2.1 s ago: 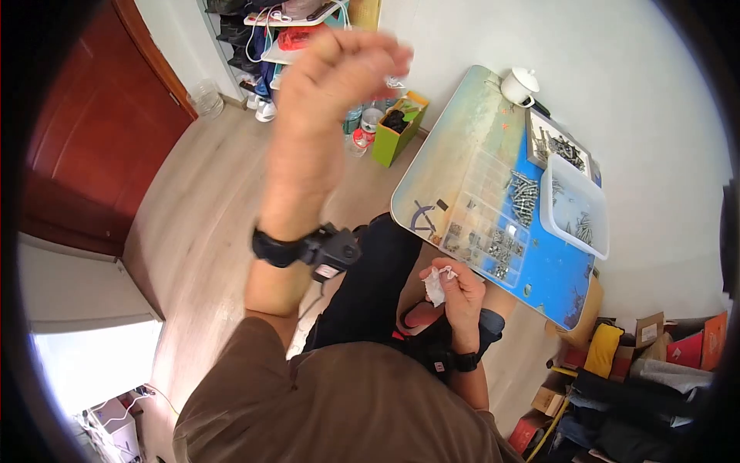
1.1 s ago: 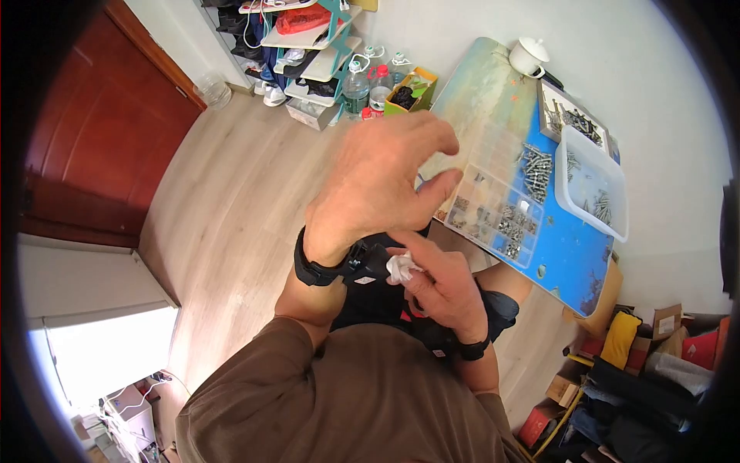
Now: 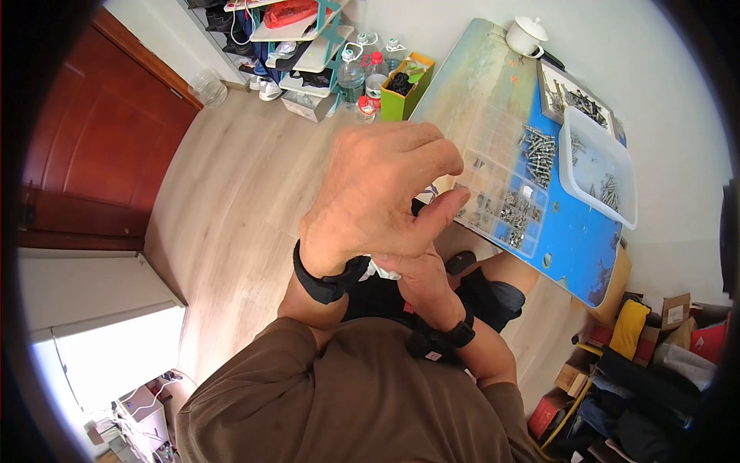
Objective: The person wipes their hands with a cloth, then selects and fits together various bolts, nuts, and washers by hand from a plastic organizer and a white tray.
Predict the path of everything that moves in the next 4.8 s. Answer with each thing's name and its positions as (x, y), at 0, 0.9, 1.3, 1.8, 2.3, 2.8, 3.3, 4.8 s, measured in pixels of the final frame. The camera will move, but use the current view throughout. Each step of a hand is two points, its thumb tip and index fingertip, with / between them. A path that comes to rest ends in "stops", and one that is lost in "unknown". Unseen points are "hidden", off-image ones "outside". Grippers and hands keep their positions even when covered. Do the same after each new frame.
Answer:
crumpled white tissue: (382, 271) (454, 211) (462, 224) (471, 265) (497, 327) (485, 323) (493, 307) (367, 151)
left hand: (441, 192)/(443, 170) (424, 197)/(429, 169) (451, 227)/(472, 204) (465, 265)/(476, 255) (505, 319)/(507, 318) (497, 308)/(498, 318) (504, 295)/(505, 296) (369, 148)/(372, 158)
right hand: (374, 253)/(367, 226) (454, 201)/(436, 189) (470, 211)/(454, 201) (593, 259)/(549, 202) (622, 317)/(595, 234) (565, 337)/(542, 253) (553, 291)/(542, 244) (493, 262)/(498, 254)

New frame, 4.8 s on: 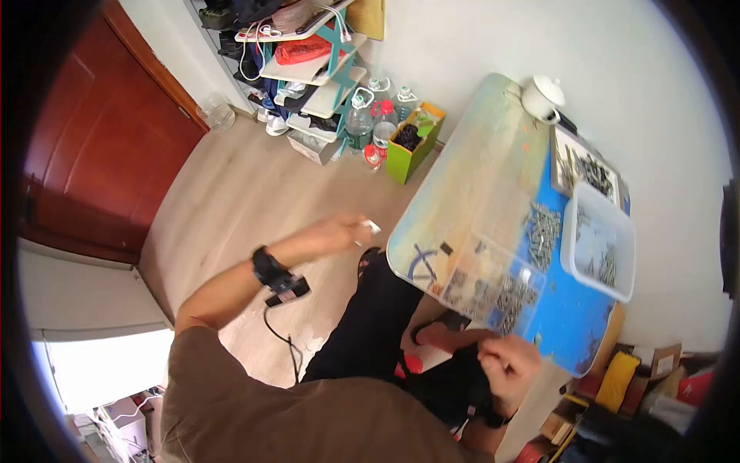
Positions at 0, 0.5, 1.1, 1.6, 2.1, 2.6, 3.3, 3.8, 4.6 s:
crumpled white tissue: (370, 227) (297, 58) hidden hidden hidden hidden hidden hidden hidden
left hand: (372, 227)/(375, 232) (295, 64)/(297, 62) (306, 74)/(303, 63) (282, 83)/(286, 65) (309, 161)/(313, 129) (442, 293)/(469, 259) (462, 313)/(478, 272) (469, 269)/(480, 234) (472, 249)/(487, 226)
right hand: (481, 356)/(487, 348) (484, 304)/(488, 298) (481, 302)/(485, 291) (492, 304)/(494, 295) (510, 319)/(523, 306) (511, 331)/(523, 320) (520, 341)/(530, 332) (579, 317)/(597, 299) (593, 286)/(602, 278)

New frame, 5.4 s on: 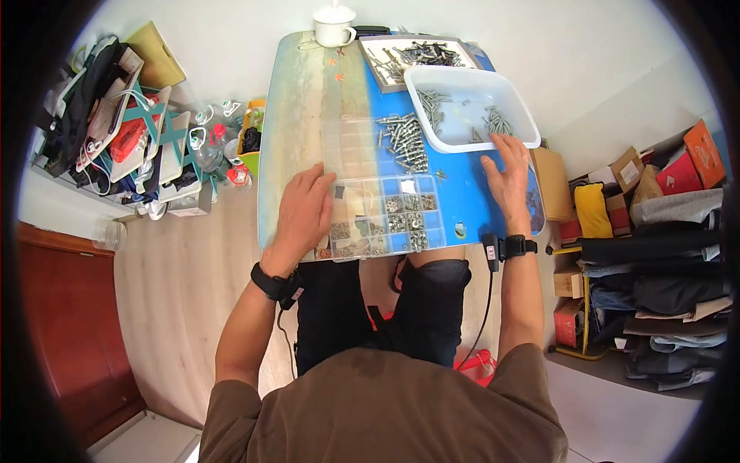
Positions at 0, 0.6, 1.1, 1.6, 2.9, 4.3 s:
small steel bolt: hidden hidden (368, 149) (349, 162) (380, 243) (392, 236)
left hand: (325, 195)/(331, 175) (322, 203)/(328, 179) (319, 207)/(325, 184) (330, 200)/(319, 171) (376, 252)/(374, 242) (385, 241)/(383, 234)
right hand: (485, 162)/(493, 139) (419, 162)/(413, 153) (379, 145)/(378, 142) (360, 164)/(359, 156) (389, 244)/(384, 238) (399, 238)/(389, 228)

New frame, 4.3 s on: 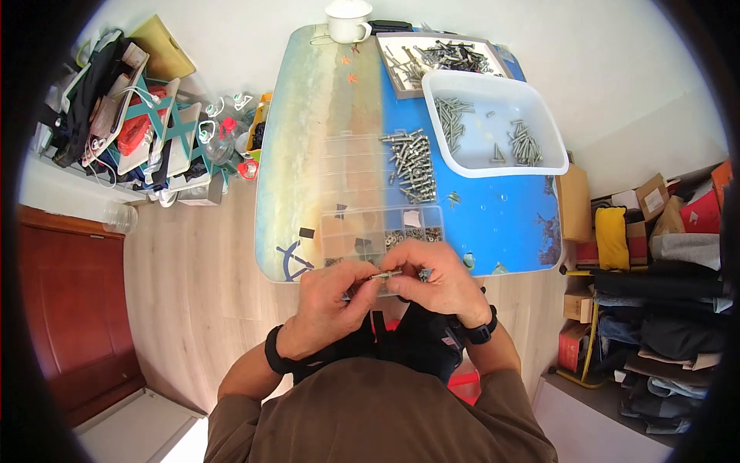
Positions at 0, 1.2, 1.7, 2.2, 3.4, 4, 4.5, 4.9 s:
small steel bolt: (384, 275) (422, 302) (432, 282) (435, 265) (440, 269) (444, 253) (436, 243) (433, 249)
left hand: (376, 281)/(375, 274) (415, 306)/(413, 301) (428, 287)/(428, 278) (429, 270)/(426, 266) (430, 269)/(426, 269) (432, 249)/(428, 255) (430, 246)/(423, 248) (427, 260)/(413, 259)
right hand: (392, 279)/(383, 265) (428, 304)/(421, 294) (435, 289)/(435, 275) (440, 273)/(442, 250) (441, 277)/(442, 258) (441, 264)/(438, 246) (442, 247)/(433, 254) (438, 256)/(432, 269)

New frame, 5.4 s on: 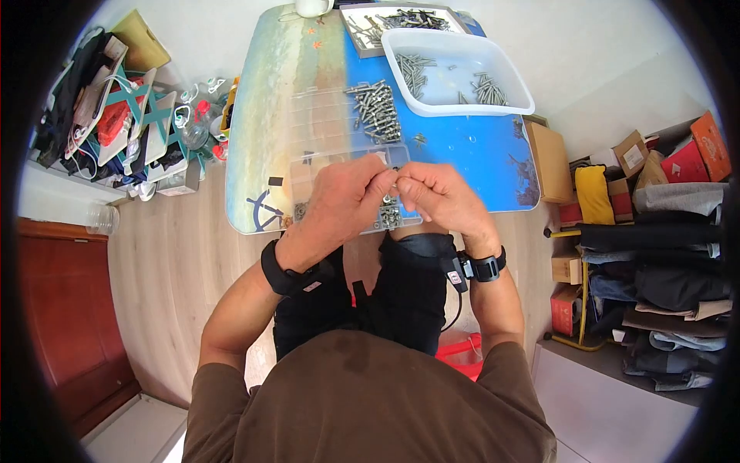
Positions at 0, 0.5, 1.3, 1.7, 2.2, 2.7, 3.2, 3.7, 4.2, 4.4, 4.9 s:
small steel bolt: (395, 171) (394, 182) (391, 189) (386, 191) (380, 190) stops
left hand: (392, 182)/(384, 176) (388, 186)/(383, 182) (393, 189)/(384, 185) (372, 191)/(369, 186) (372, 189)/(367, 187) (373, 189)/(371, 184) (377, 190)/(380, 183) (376, 189)/(377, 180) (382, 192)/(381, 182) (372, 190)/(370, 183) (369, 188)/(365, 185)
right hand: (400, 182)/(397, 197) (399, 188)/(398, 196) (398, 191)/(395, 190) (392, 196)/(392, 194) (388, 193)/(387, 192) (388, 191)/(388, 187) (392, 189)/(391, 186) (390, 187)/(389, 183) (392, 190)/(391, 186) (391, 193)/(393, 190) (390, 193)/(393, 191)

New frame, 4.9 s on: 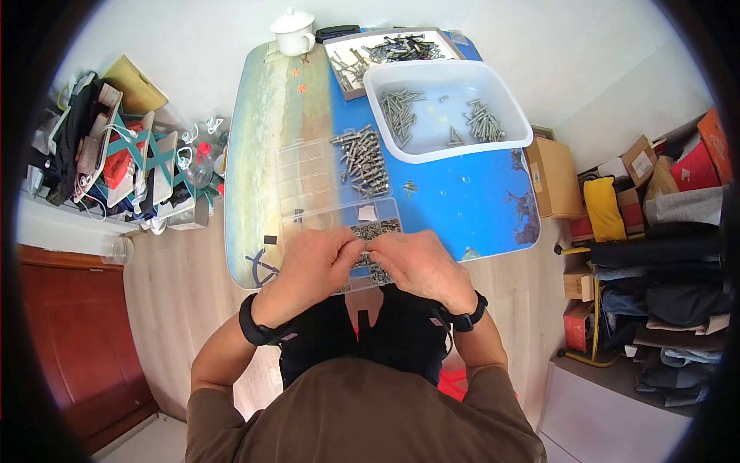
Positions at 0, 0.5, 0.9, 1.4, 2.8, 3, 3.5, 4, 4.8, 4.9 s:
small steel bolt: (365, 249) (361, 246) (367, 242) (365, 244) (372, 246) (376, 246) (328, 226) (289, 231) stops
left hand: (354, 250)/(350, 248) (352, 250)/(352, 239) (353, 251)/(359, 243) (358, 250)/(357, 242) (364, 249)/(350, 249) (366, 249)/(354, 248) (319, 229)/(312, 233) (280, 231)/(279, 237) stops
right hand: (374, 256)/(378, 253) (370, 255)/(370, 246) (373, 250)/(374, 242) (371, 250)/(368, 239) (379, 253)/(376, 239) (381, 254)/(378, 240) (393, 255)/(388, 244) (390, 250)/(384, 239) (378, 246)/(376, 241) (377, 245)/(376, 240)

